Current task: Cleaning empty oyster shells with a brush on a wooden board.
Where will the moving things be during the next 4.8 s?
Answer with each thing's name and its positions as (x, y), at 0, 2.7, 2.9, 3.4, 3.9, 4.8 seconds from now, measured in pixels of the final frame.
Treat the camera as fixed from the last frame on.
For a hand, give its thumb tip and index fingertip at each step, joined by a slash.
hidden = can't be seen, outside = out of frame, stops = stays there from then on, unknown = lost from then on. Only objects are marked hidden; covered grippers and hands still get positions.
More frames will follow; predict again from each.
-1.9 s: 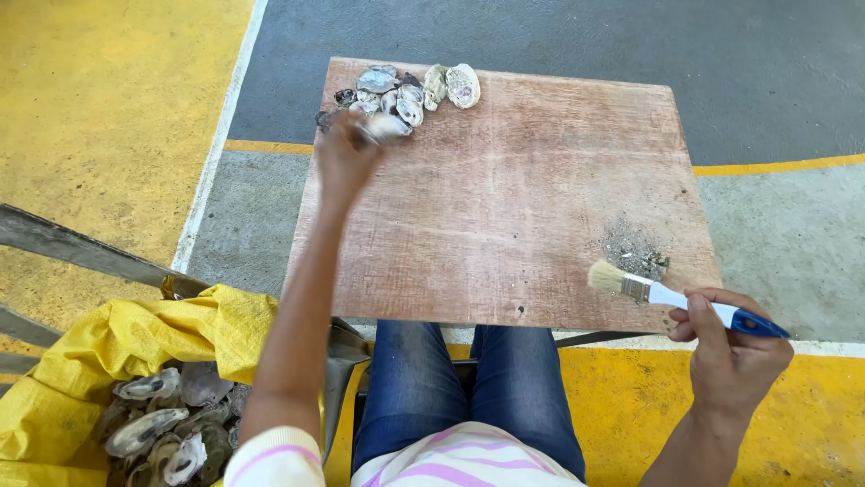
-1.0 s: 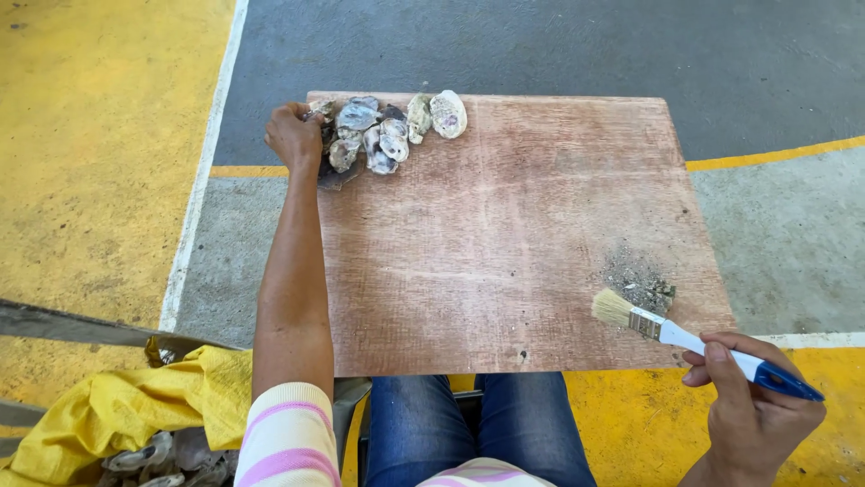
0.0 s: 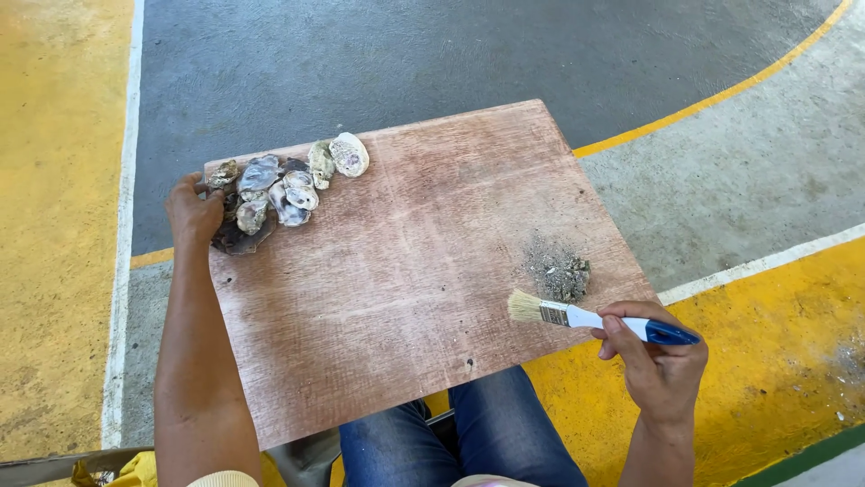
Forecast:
paintbrush with white and blue handle: (601, 321) (589, 344) (540, 315) (572, 285) (546, 322) (547, 312)
elongated oyster shell with pearly inside: hidden hidden hidden hidden (448, 279) (387, 311)
small rough brownish oyster shell: (220, 174) (191, 181) stops
right hand: (609, 321)/(609, 310) (599, 341)/(596, 340) (550, 304)/(548, 302) (581, 276)/(581, 276) (561, 312)/(559, 307) (559, 306)/(559, 308)

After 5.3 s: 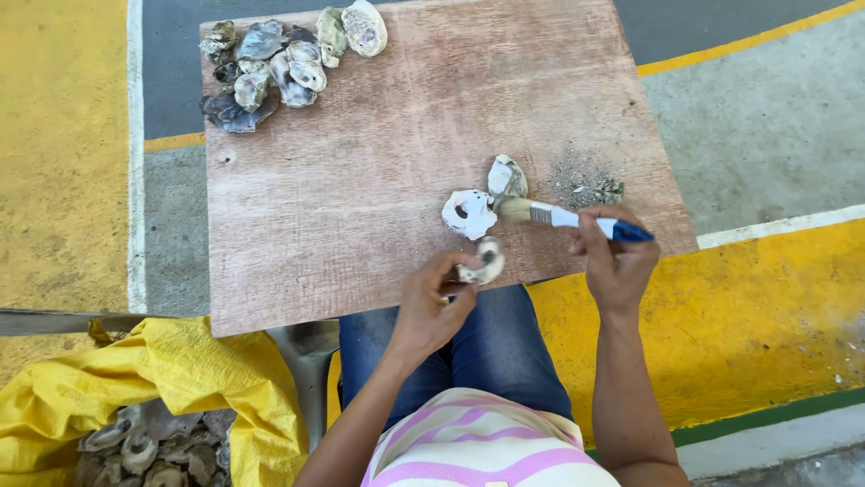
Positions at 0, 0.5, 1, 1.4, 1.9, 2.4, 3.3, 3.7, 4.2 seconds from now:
paintbrush with white and blue handle: (574, 221) (586, 225) (625, 224) (652, 228) (571, 249) (609, 222) (573, 238) (585, 232) (611, 243)
elongated oyster shell with pearly inside: (482, 262) (502, 234) (527, 242) (522, 235) (508, 231) (506, 233) (496, 243) stops
left hand: (468, 280)/(471, 257) (481, 264)/(478, 247) (485, 276)/(497, 260) (499, 263)/(495, 263) (483, 256)/(478, 265) (487, 261)/(480, 266) stops
right hand: (586, 220)/(584, 217) (605, 226)/(601, 221) (632, 219)/(628, 217) (670, 223)/(662, 223) (607, 245)/(604, 237) (603, 228)/(601, 225) (602, 232)/(599, 228) (592, 237)/(590, 234) (618, 234)/(619, 231)

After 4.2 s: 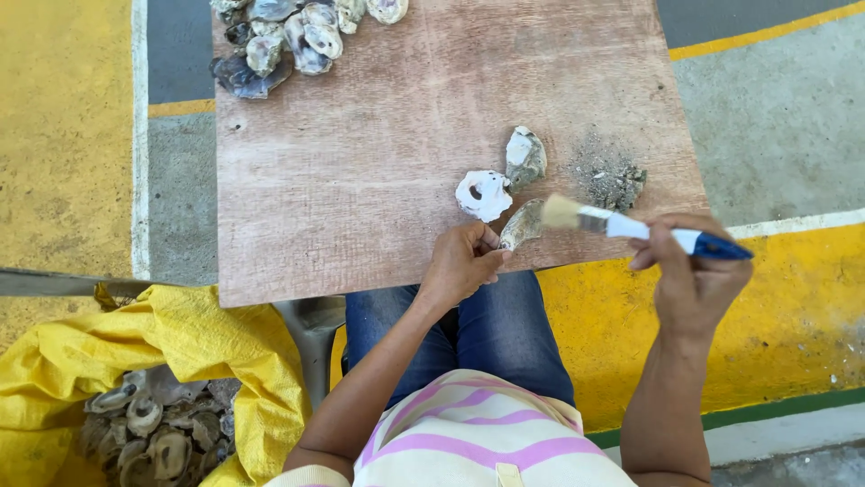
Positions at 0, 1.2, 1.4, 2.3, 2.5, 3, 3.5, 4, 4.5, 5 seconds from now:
paintbrush with white and blue handle: (642, 230) (659, 254) (678, 256) (579, 220) (629, 218) (589, 225) (624, 237) (623, 229) (691, 229) (701, 236)
elongated oyster shell with pearly inside: (522, 225) (245, 53) (247, 46) (237, 41) stops
round white oyster shell with dark spot: (482, 195) (482, 195) (482, 195) (505, 213) (506, 218) (507, 225) (526, 221) (520, 221) (532, 222) (539, 216)
left hand: (508, 248)/(496, 251) (245, 88)/(242, 75) (243, 95)/(239, 87) (517, 245)/(489, 186) (494, 244)/(481, 212) (507, 255)/(500, 190) (528, 250)/(515, 191) (531, 246)/(507, 191) (525, 244)/(523, 188) (533, 232)/(535, 219)
right hand: (651, 221)/(651, 217) (681, 256)/(675, 252) (707, 259)/(699, 261) (595, 214)/(593, 209) (633, 210)/(632, 206) (602, 227)/(601, 220) (624, 235)/(624, 230) (633, 222)/(634, 220) (711, 227)/(705, 231) (726, 232)/(714, 235)

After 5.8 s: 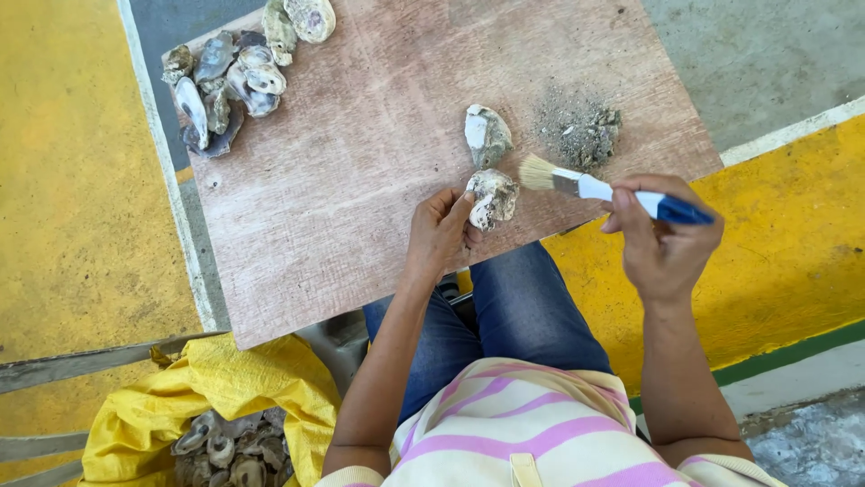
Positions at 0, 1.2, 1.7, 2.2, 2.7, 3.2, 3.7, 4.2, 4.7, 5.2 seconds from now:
paintbrush with white and blue handle: (612, 193) (618, 191) (595, 164) (589, 167) (613, 181) (562, 202) (607, 192) (600, 210) (614, 201) (636, 170)
round white oyster shell with dark spot: (492, 198) (482, 191) (486, 193) (484, 194) (484, 196) (486, 190) (479, 201) (206, 147) (204, 165) (211, 168)
left hand: (470, 194)/(480, 211) (478, 194)/(482, 200) (497, 207)/(490, 191) (494, 208)/(489, 190) (486, 211)/(478, 194) (479, 196)/(472, 173) (472, 199)/(463, 176) (211, 156)/(196, 153) (268, 166)/(240, 157) (497, 155)/(475, 84)
right hand: (610, 194)/(611, 187) (629, 186)/(630, 189) (605, 155)/(604, 154) (610, 156)/(607, 154) (614, 176)/(614, 175) (585, 197)/(585, 193) (607, 189)/(608, 192) (614, 201)/(613, 203) (629, 194)/(628, 196) (657, 160)/(654, 166)

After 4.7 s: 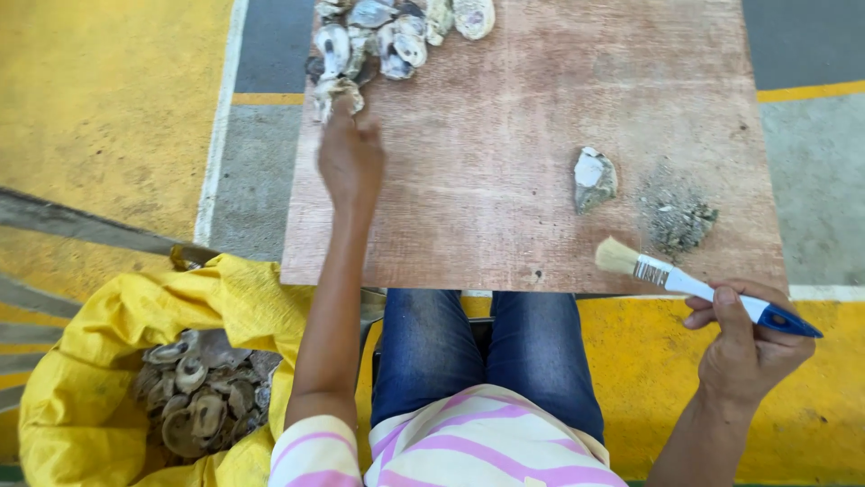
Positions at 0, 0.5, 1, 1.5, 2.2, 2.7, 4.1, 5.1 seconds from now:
paintbrush with white and blue handle: (703, 289) (742, 271) (723, 217) (739, 214) (718, 204) (711, 239) (667, 251) (651, 246)
grey-green oyster shell with white patch: (593, 177) (598, 178) (591, 187) (602, 186) (580, 191) (595, 230) (568, 222) (563, 221)
left hand: (381, 126)/(356, 106) (588, 205)/(597, 137) (567, 204)/(595, 158) (588, 212)/(594, 171) (561, 213)/(581, 173) (574, 263)/(568, 190) (549, 244)/(559, 200) (553, 245)/(557, 198)
right hand: (722, 289)/(717, 291) (769, 270)/(758, 274) (723, 217)/(722, 212) (761, 213)/(751, 216) (726, 203)/(721, 202) (734, 235)/(725, 238) (673, 253)/(672, 249) (663, 249)/(660, 246)

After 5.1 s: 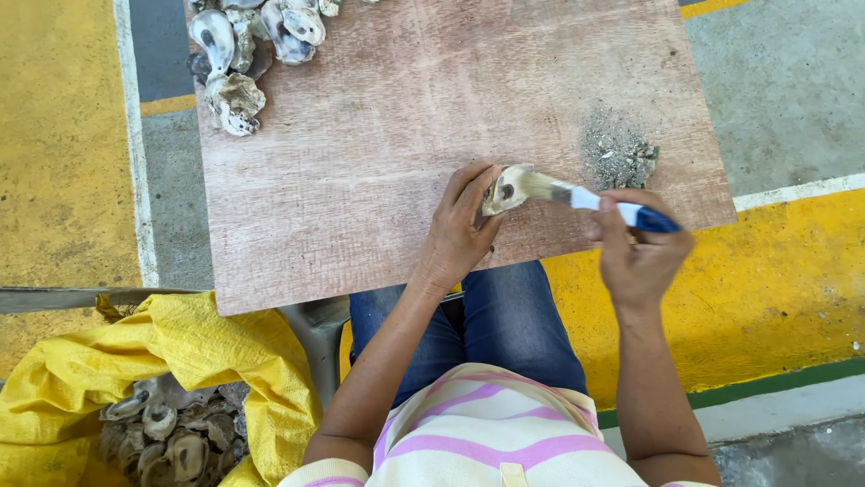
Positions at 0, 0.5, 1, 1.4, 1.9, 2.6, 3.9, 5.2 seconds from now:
paintbrush with white and blue handle: (597, 203) (581, 221) (606, 200) (612, 201) (619, 193) (627, 195) (527, 199) (641, 187)
grey-green oyster shell with white patch: (507, 191) (508, 186) (506, 185) (503, 184) (512, 175) (508, 156) (473, 107) (512, 166)
left hand: (503, 216)/(497, 167) (499, 214)/(492, 167) (505, 211)/(489, 166) (505, 211)/(491, 166) (510, 166)/(494, 167) (501, 122)/(481, 160) (449, 83)/(453, 123) (496, 127)/(486, 174)
right hand: (609, 205)/(607, 201) (606, 211)/(602, 204) (610, 203)/(610, 197) (609, 203)/(607, 196) (646, 195)/(642, 192) (625, 198)/(627, 192) (548, 204)/(549, 193) (627, 199)/(628, 190)

